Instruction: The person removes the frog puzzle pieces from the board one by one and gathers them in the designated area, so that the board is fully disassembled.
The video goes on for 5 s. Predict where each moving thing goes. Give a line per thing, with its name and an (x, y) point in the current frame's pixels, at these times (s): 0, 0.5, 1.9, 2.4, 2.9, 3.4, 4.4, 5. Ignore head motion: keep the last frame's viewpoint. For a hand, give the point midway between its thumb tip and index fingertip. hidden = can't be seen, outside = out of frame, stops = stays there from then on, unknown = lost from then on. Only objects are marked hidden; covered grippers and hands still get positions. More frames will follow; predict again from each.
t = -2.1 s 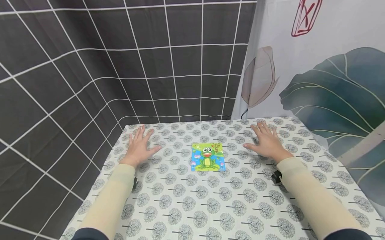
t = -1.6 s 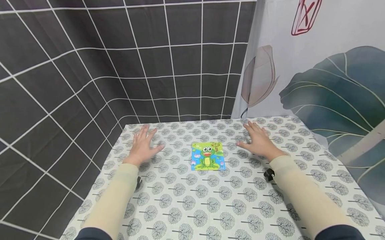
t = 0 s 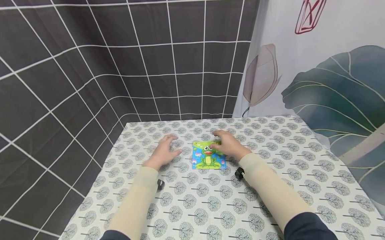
left hand: (182, 144) (190, 150) (201, 161) stops
right hand: (213, 140) (208, 145) (204, 148) (204, 148) (204, 147) (205, 147) (205, 145) (209, 144)

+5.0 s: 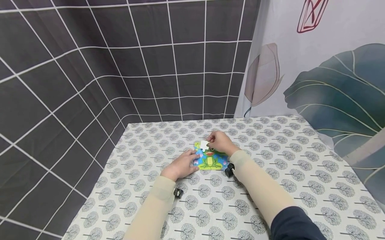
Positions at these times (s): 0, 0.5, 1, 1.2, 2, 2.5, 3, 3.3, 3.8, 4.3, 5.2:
green and blue corner puzzle piece: (205, 145) (214, 144) (227, 143) (231, 143) (233, 144) (233, 145) (233, 145) (233, 145) (233, 146) (233, 146) hidden
right hand: (211, 144) (221, 143) (233, 142) (236, 142) (240, 142) (240, 143) (240, 143) (240, 143) (238, 142) (227, 141) (215, 147)

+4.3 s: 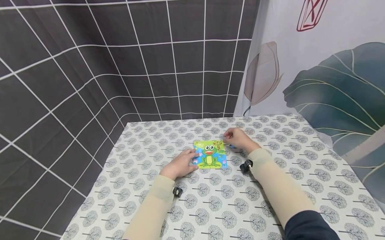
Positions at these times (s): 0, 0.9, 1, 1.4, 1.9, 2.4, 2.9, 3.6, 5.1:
right hand: (227, 140) (214, 146) (214, 147) (214, 148) (214, 147) (215, 148) (214, 147) (216, 146) (218, 144)

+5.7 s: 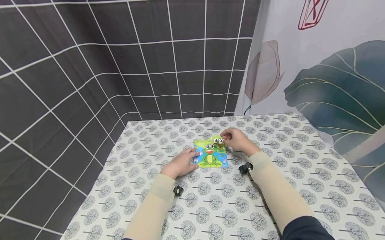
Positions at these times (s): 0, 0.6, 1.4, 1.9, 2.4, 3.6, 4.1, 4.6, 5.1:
frog eyes puzzle piece: (218, 140) (223, 140) (235, 138) (241, 138) (247, 142) (247, 142) (245, 142) (245, 142) hidden
right hand: (225, 140) (231, 140) (243, 138) (249, 138) (254, 141) (256, 142) (254, 138) (246, 137) (235, 138)

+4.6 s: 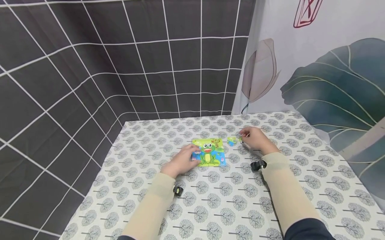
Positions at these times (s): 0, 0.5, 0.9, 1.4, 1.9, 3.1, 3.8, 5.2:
green and brown corner puzzle piece: (218, 143) (218, 143) (218, 143) (218, 143) (218, 143) (218, 142) (218, 142) (225, 138)
left hand: (204, 156) (213, 157) (216, 159) stops
right hand: (244, 136) (232, 137) (226, 140) (222, 142) (221, 144) (220, 144) (220, 144) (229, 138)

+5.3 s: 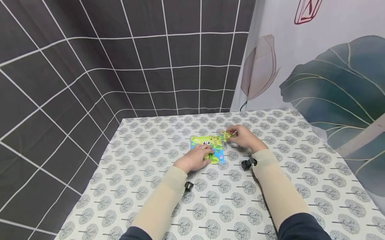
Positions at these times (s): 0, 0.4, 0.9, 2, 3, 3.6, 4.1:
green and brown corner puzzle piece: (226, 136) (234, 135) (243, 135) (257, 138) (258, 138) (257, 139) hidden
right hand: (230, 136) (238, 135) (247, 134) (261, 138) (261, 139) (259, 133) (246, 133)

